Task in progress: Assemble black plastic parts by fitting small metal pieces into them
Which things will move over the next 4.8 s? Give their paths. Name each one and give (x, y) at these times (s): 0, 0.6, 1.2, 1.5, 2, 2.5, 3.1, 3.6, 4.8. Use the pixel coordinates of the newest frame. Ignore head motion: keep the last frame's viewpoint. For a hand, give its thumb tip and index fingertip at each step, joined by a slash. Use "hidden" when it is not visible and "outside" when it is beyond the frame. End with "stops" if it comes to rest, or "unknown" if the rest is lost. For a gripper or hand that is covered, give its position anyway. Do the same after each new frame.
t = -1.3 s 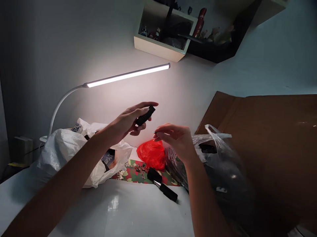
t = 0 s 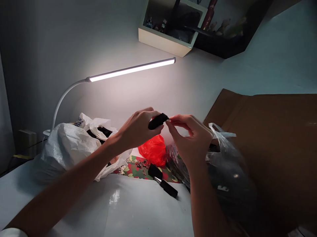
left hand: (160, 125)/(162, 127) (161, 125)/(164, 128) (158, 125)/(162, 128) (157, 124)/(159, 128) (158, 126)/(164, 125) (163, 123)/(160, 131) (161, 123)/(158, 132) (161, 123)/(160, 132) (167, 126)/(160, 134)
right hand: (170, 121)/(169, 121) (169, 121)/(169, 121) (169, 122)/(167, 123) (169, 123)/(167, 122) (166, 123)/(168, 117) (167, 121)/(168, 118) (168, 120)/(162, 120) (167, 119)/(163, 119) (168, 119)/(164, 118)

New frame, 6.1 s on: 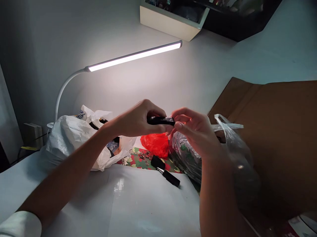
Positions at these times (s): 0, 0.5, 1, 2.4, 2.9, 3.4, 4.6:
black plastic shell: (161, 121) (162, 121) (161, 121) (159, 121) (164, 111) (162, 108) (154, 111)
left hand: (171, 129)/(159, 134) (173, 129)/(161, 135) (167, 127)/(158, 135) (168, 128)/(155, 133) (166, 117)/(171, 107) (161, 111)/(169, 108) (158, 111)/(156, 114)
right hand: (171, 123)/(171, 121) (173, 123)/(171, 121) (169, 126)/(169, 122) (165, 122)/(169, 123) (140, 148)/(143, 154) (129, 165)/(132, 164) (166, 116)/(169, 118)

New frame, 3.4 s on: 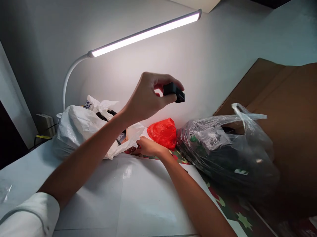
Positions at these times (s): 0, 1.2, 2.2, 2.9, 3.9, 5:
black plastic shell: (174, 93) (163, 97) (168, 102) (174, 102) (174, 99) (179, 114)
left hand: (172, 96)/(182, 93) (168, 97)/(165, 101) (169, 105)/(166, 110) (184, 99)/(177, 107) (188, 105)/(177, 107) (190, 123)/(181, 125)
right hand: (135, 154)/(138, 153) (178, 103)/(180, 105) (175, 103)/(176, 110) (178, 102)/(181, 97) (185, 102)/(181, 98) (185, 128)/(191, 117)

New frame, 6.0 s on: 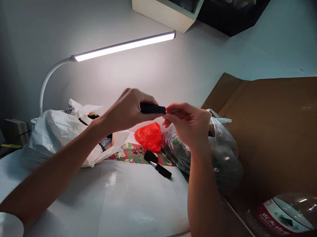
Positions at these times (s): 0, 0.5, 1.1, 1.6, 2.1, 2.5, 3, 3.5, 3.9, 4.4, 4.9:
black plastic shell: (153, 109) (155, 109) (216, 122) hidden hidden hidden hidden hidden hidden hidden hidden
black plastic shell: (151, 158) (151, 158) (151, 158) (151, 158) (151, 158) (151, 158) (148, 156) (149, 120) (145, 110) (138, 104) (132, 105)
left hand: (159, 115)/(158, 115) (162, 115)/(162, 113) (144, 101)/(150, 100) (139, 95)/(145, 98) (138, 80)/(140, 89) (139, 83)/(143, 85) (133, 88)/(145, 93) (165, 122)/(169, 113) (154, 111)/(158, 105) (151, 105)/(153, 100) (146, 107)/(150, 105)
right hand: (163, 115)/(166, 112) (165, 111)/(167, 108) (222, 117)/(227, 119) (217, 113)/(216, 116) (162, 120)/(162, 126) (138, 151)/(139, 149) (144, 156)/(148, 149) (154, 124)/(160, 116) (138, 150)/(137, 147) (131, 165)/(135, 167) (101, 187)/(107, 185)

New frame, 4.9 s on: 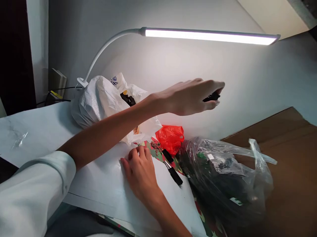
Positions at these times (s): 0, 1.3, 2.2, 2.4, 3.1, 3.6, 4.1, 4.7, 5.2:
black plastic shell: (212, 97) (204, 97) (207, 95) (211, 93) (272, 72) hidden hidden hidden hidden
flat silver metal strip: hidden (125, 158) (126, 156) (139, 152) (254, 107) (239, 108) (232, 107) stops
left hand: (217, 105)/(215, 104) (206, 103)/(202, 104) (207, 101)/(202, 100) (207, 99)/(201, 102) (231, 101)/(237, 84) (231, 113)/(251, 89) (236, 111)/(251, 90) (236, 112)/(254, 88) (240, 113)/(254, 92)
right hand: (124, 159)/(128, 160) (122, 160)/(127, 161) (124, 162)/(124, 157) (128, 161)/(121, 163) (267, 104)/(273, 109) (255, 102)/(255, 108) (256, 104)/(258, 107) (255, 103)/(255, 107) (254, 103)/(256, 111)

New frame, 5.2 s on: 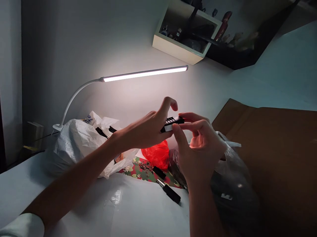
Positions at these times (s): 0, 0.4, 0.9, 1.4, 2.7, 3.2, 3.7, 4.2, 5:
black plastic shell: (172, 123) (173, 123) (174, 125) (169, 121) (166, 124) (170, 118) (168, 119) (164, 123) (172, 128)
left hand: (175, 130)/(177, 114) (174, 130)/(175, 114) (177, 132)/(175, 119) (178, 124)/(177, 120) (178, 129)/(171, 129) (178, 124)/(171, 123) (177, 118)/(164, 125) (173, 128)/(167, 116) (186, 114)/(178, 121)
right hand: (174, 124)/(177, 129) (175, 124)/(178, 132) (175, 124)/(182, 121) (149, 140)/(150, 147) (151, 155)/(152, 156) (176, 126)/(173, 124) (181, 125)/(186, 122) (179, 124)/(184, 124) (184, 125)/(191, 127)

